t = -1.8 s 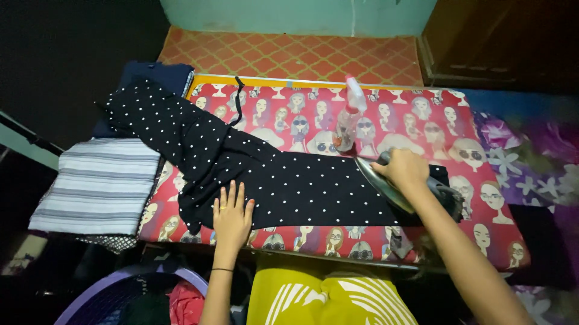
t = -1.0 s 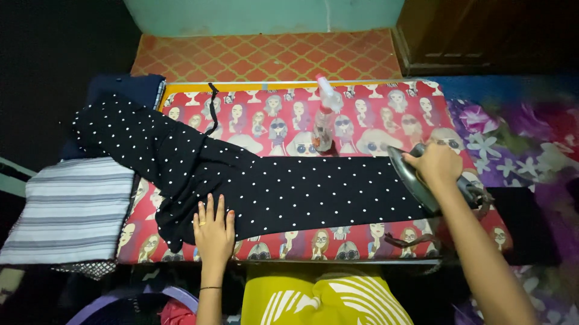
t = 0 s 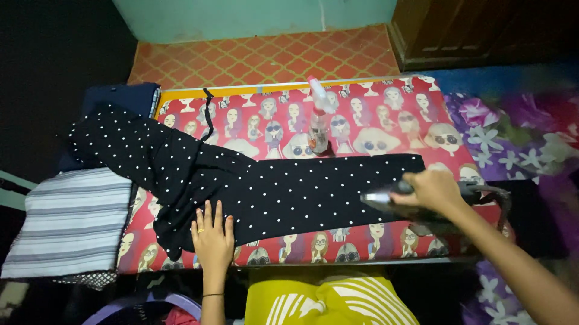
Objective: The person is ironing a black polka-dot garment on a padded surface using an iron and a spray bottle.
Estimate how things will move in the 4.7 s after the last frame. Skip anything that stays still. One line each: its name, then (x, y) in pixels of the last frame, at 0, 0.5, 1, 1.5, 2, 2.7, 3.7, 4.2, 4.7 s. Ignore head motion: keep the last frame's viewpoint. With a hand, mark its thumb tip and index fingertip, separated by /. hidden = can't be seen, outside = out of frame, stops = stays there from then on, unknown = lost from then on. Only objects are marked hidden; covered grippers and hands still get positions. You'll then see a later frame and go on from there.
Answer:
gray clothes iron: (414, 204) (411, 170) (366, 211) (336, 179) (347, 214) (411, 219) (351, 208) (423, 174) (452, 156)
right hand: (392, 200)/(411, 188) (384, 157)/(405, 150) (341, 215)/(359, 202) (310, 172)/(329, 163) (326, 220)/(338, 206) (392, 222)/(407, 208) (330, 203)/(349, 191) (398, 153)/(423, 155) (431, 130)/(457, 135)

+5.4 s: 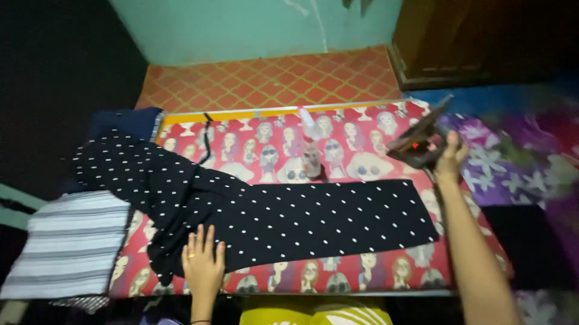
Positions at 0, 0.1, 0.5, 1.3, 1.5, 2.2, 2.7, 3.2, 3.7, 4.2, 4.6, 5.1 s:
black polka-dot garment: (217, 206) (217, 206) (217, 206) (222, 215) (182, 226) (209, 215) (225, 220) (226, 218) (226, 220) (224, 225) stops
clear spray bottle with pink nozzle: (310, 147) (310, 147) (310, 147) (310, 147) (310, 147) (310, 147) (310, 147) (310, 147) (310, 147) (318, 151) (330, 179) (415, 232)
left hand: (223, 245)/(211, 227) (224, 246)/(212, 228) (231, 247)/(216, 228) (164, 263)/(164, 255) (41, 271)/(47, 264) (122, 164)/(128, 160) (203, 171)/(199, 167) (235, 203)/(224, 188) (231, 209)/(223, 193) (225, 224)/(223, 217) (207, 226)/(213, 215) (194, 233)/(191, 217)
right hand: (456, 134)/(449, 136) (455, 136)/(450, 140) (452, 143)/(474, 131) (430, 225)/(421, 216) (422, 180)/(412, 172) (422, 181)/(432, 199) (412, 193)/(420, 195) (408, 255)/(404, 239) (413, 244)/(416, 233) (307, 155)/(327, 114) (309, 158)/(299, 145) (374, 211)/(364, 200)

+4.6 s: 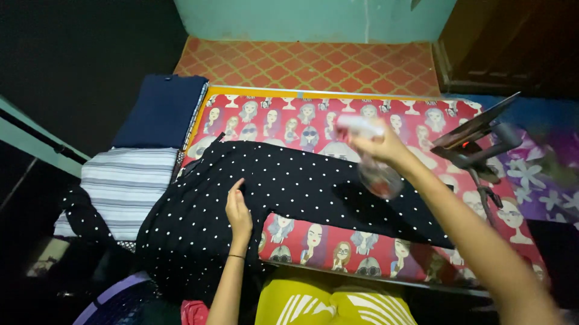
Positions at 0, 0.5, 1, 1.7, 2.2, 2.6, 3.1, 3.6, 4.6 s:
gray clothes iron: (476, 137) (476, 137) (476, 137) (476, 137) (476, 137) (475, 137) (453, 224) (403, 227) (282, 196)
clear spray bottle with pink nozzle: (373, 158) (456, 218) outside (350, 125) stops
left hand: (238, 191)/(243, 182) (226, 195)/(223, 181) (225, 196)/(224, 182) (231, 194)/(237, 184) (248, 193)/(250, 188) (260, 203)/(252, 199) (260, 220)/(251, 218) (258, 226)/(249, 221) (251, 224)/(243, 224)
right hand: (352, 135)/(342, 121) (411, 196)/(401, 184) (522, 224)/(520, 213) (339, 119)/(353, 97) (549, 155)/(573, 150) (485, 146)/(490, 149) (424, 215)/(442, 202) (380, 228)/(395, 214) (266, 197)/(279, 184)

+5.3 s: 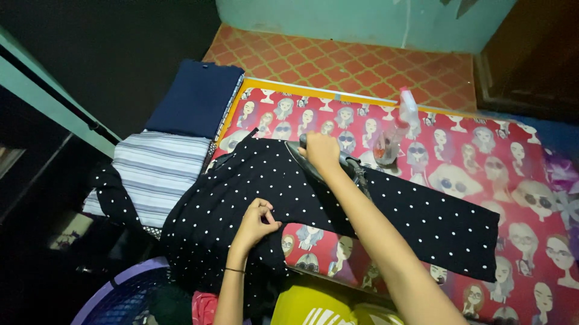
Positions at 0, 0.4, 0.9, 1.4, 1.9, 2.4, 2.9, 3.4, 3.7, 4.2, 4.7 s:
gray clothes iron: (317, 165) (317, 173) (314, 162) (316, 172) (357, 236) (420, 212) (438, 264) (513, 262) (513, 284) (527, 242) (434, 237)
left hand: (280, 226)/(271, 224) (280, 192)/(271, 190) (277, 191)/(267, 175) (275, 191)/(267, 174) (270, 191)/(261, 174) (278, 191)/(265, 175) (319, 187)/(310, 166) (316, 184)/(305, 165) (315, 184)/(303, 166) (315, 185)/(303, 166) (301, 171)/(294, 151)
right hand: (298, 151)/(311, 142) (298, 162)/(313, 153) (295, 153)/(309, 145) (299, 158)/(313, 148) (337, 234)/(353, 222) (400, 195)/(423, 193) (413, 262)/(422, 249) (482, 241)/(511, 243) (479, 284)/(497, 272) (496, 216)/(527, 219) (410, 238)/(424, 221)

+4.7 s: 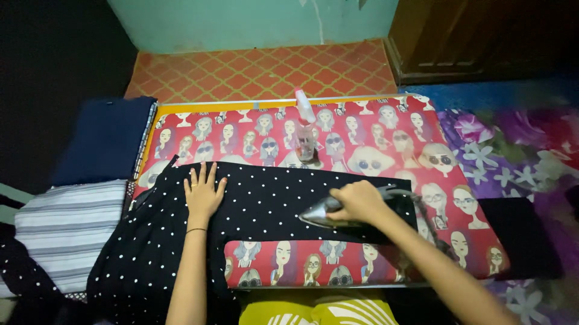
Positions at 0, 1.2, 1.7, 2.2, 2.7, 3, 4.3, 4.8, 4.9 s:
gray clothes iron: (346, 212) (451, 170) (413, 134) (403, 123) stops
black polka-dot garment: (211, 218) (211, 218) (211, 218) (211, 218) (213, 214) (219, 215) (234, 208) (289, 197) (273, 190)
clear spray bottle with pink nozzle: (306, 131) (306, 131) (306, 131) (306, 131) (285, 127) (213, 112) (165, 115) stops
left hand: (226, 181)/(214, 163) (223, 182)/(213, 164) (225, 186)/(213, 167) (201, 185)/(190, 171) (138, 213)/(122, 210) (133, 216)/(119, 213) (88, 271)/(64, 240) outside/(94, 302) (72, 297)/(78, 264)
right hand: (328, 219)/(339, 200) (431, 146)/(457, 155) (448, 122)/(432, 125) (457, 128)/(467, 123) (269, 102)/(276, 90) (201, 88)/(206, 79) (314, 93)/(314, 92) unknown

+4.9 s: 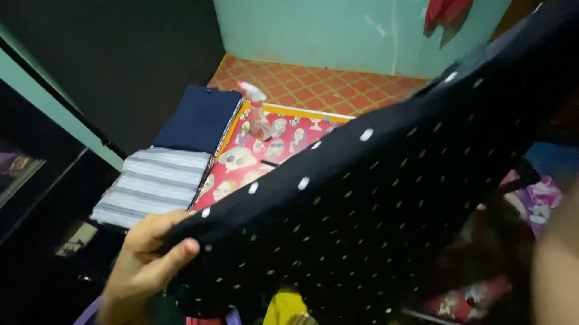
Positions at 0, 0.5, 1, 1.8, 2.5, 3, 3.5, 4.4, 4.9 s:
black polka-dot garment: (362, 208) (360, 159) (375, 194) (385, 196) (359, 212) (357, 214) (353, 214) (352, 218) (358, 214)
left hand: (201, 254)/(204, 228) (252, 173)/(249, 159) (275, 198)/(268, 177) (261, 191)/(260, 169) (238, 275)/(243, 260) (221, 264)/(226, 251) (219, 263)/(222, 251) (199, 253)/(202, 238) (207, 267)/(205, 253)

